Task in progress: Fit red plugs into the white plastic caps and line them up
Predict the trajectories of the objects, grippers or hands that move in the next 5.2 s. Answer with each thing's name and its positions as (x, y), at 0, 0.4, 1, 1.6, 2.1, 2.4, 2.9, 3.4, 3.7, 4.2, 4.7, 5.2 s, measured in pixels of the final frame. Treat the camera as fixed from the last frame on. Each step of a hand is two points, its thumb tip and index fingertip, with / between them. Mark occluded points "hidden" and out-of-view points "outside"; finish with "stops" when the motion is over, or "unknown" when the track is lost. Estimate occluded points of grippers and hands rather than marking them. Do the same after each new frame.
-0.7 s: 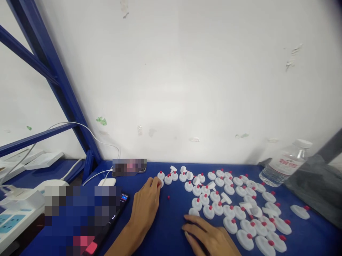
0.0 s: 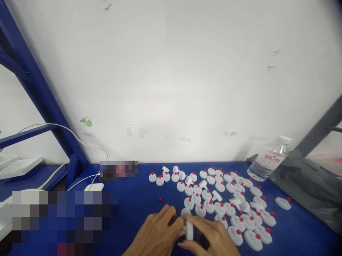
white plastic cap: (189, 230) (199, 216) (183, 236) stops
white plastic cap: hidden hidden hidden (200, 211) (191, 238) (188, 236) (193, 201) (186, 198) stops
white plastic cap: hidden hidden hidden hidden hidden hidden hidden (200, 211) (199, 212) (200, 217) (199, 245) (196, 238)
left hand: (180, 225)/(180, 230) (164, 206)/(165, 220) (169, 212)/(176, 212) (169, 214)/(176, 209) (182, 237)/(180, 238) (180, 233)/(178, 247) (170, 216)/(171, 219) (168, 214)/(172, 213) (168, 213)/(172, 214) (176, 227)/(179, 229) (195, 252)/(188, 248) (183, 233)/(189, 229)
right hand: (181, 244)/(180, 219) (199, 220)/(192, 207) (183, 247)/(179, 220) (196, 222)/(191, 203) (191, 249)/(189, 240) (190, 246)/(186, 240) (195, 215)/(187, 208) (200, 205)/(198, 200) (196, 208)/(195, 208) (194, 224)/(194, 209) outside/(194, 238) outside/(190, 230)

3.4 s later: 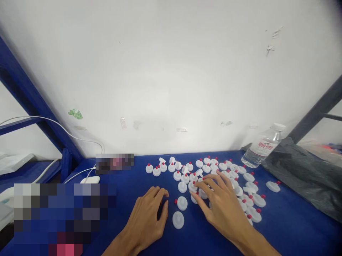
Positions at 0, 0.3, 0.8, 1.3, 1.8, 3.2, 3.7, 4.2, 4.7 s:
white plastic cap: (196, 197) (195, 199) (195, 202) (194, 228) (192, 222) (201, 199) (195, 195) (193, 203) (193, 203)
left hand: (164, 202)/(169, 201) (164, 201)/(168, 202) (172, 213)/(175, 214) (190, 234)/(183, 231) (179, 218)/(185, 214) (171, 198)/(167, 212) (165, 199)/(169, 200) stops
right hand: (195, 192)/(193, 187) (191, 195)/(190, 195) (189, 209)/(189, 196) outside/(189, 221) (187, 251)/(185, 215) (201, 197)/(193, 191) (197, 198)/(188, 190) (199, 191)/(195, 187) (255, 141)/(266, 137)

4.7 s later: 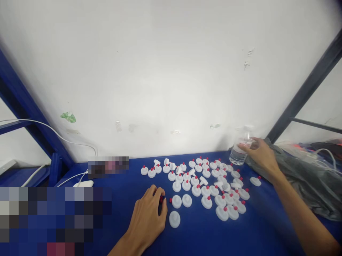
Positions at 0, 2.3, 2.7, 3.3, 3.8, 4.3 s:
clear plastic water bottle: (242, 146) (196, 154) stops
white plastic cap: hidden (199, 193) (199, 190) (182, 220) (179, 214) (187, 216)
right hand: (240, 142)/(249, 138) (200, 170)/(197, 170) (195, 188)/(199, 189) (177, 238)/(180, 215) (180, 222)/(177, 206) (187, 214)/(187, 216)

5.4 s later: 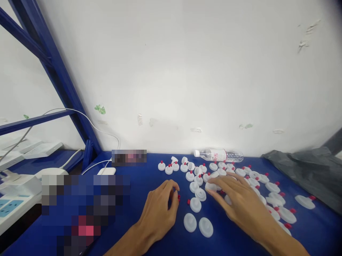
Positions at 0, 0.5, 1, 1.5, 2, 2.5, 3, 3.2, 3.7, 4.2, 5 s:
white plastic cap: (213, 188) (201, 210) (202, 211) (202, 207) (202, 204) (203, 204) (203, 204) (203, 203) (202, 205) (200, 205) (210, 202)
left hand: (175, 193)/(180, 194) (190, 219)/(192, 216) (175, 196)/(178, 192) (131, 165)/(134, 153) (133, 163)/(133, 157) (132, 162)/(134, 154) (131, 154)/(129, 157) (130, 152)/(124, 156) (198, 204)/(197, 212) (198, 192)/(194, 213) (172, 186)/(175, 187)
right hand: (212, 191)/(207, 183) (204, 221)/(193, 204) (206, 222)/(197, 203) (206, 218)/(198, 199) (206, 213)/(198, 194) (207, 213)/(198, 194) (206, 213)/(198, 195) (206, 212)/(198, 194) (207, 212)/(203, 189) (211, 217)/(202, 195) (218, 188)/(214, 187)

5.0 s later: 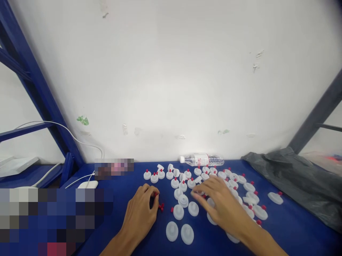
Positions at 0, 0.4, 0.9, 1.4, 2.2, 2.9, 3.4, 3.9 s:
white plastic cap: hidden hidden hidden (204, 178) (183, 217) (202, 186) (196, 192) hidden
left hand: (155, 195)/(159, 197) (157, 198)/(161, 197) (154, 195)/(159, 193) (157, 196)/(163, 193) (174, 218)/(173, 226) (156, 189)/(158, 195) (153, 193)/(158, 191) (154, 193)/(160, 192)
right hand: (197, 193)/(195, 193) (207, 187)/(210, 191) (203, 187)/(213, 198) (205, 180)/(206, 179) (180, 230)/(181, 215) (201, 188)/(199, 183) (200, 192)/(197, 192) unknown

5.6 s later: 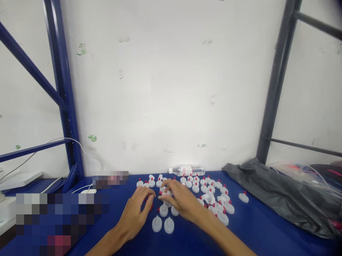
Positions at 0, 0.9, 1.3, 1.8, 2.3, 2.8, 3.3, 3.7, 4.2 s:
white plastic cap: (166, 193) (159, 197) (179, 203) stops
white plastic cap: hidden hidden hidden (177, 187) (166, 200) (162, 195) (178, 197) stops
left hand: (153, 195)/(156, 201) (156, 189)/(147, 203) (146, 184)/(142, 196) (154, 200)/(158, 196) (158, 200)/(159, 201) (154, 190)/(150, 207) (150, 191)/(153, 194) (152, 196)/(155, 196) (153, 197)/(156, 195)
right hand: (161, 196)/(162, 190) (161, 198)/(155, 194) (183, 178)/(183, 178) (178, 186)/(176, 192) (167, 203)/(159, 196) (171, 196)/(160, 192) (179, 187)/(173, 186) (184, 186)/(179, 187) (181, 184)/(184, 186)

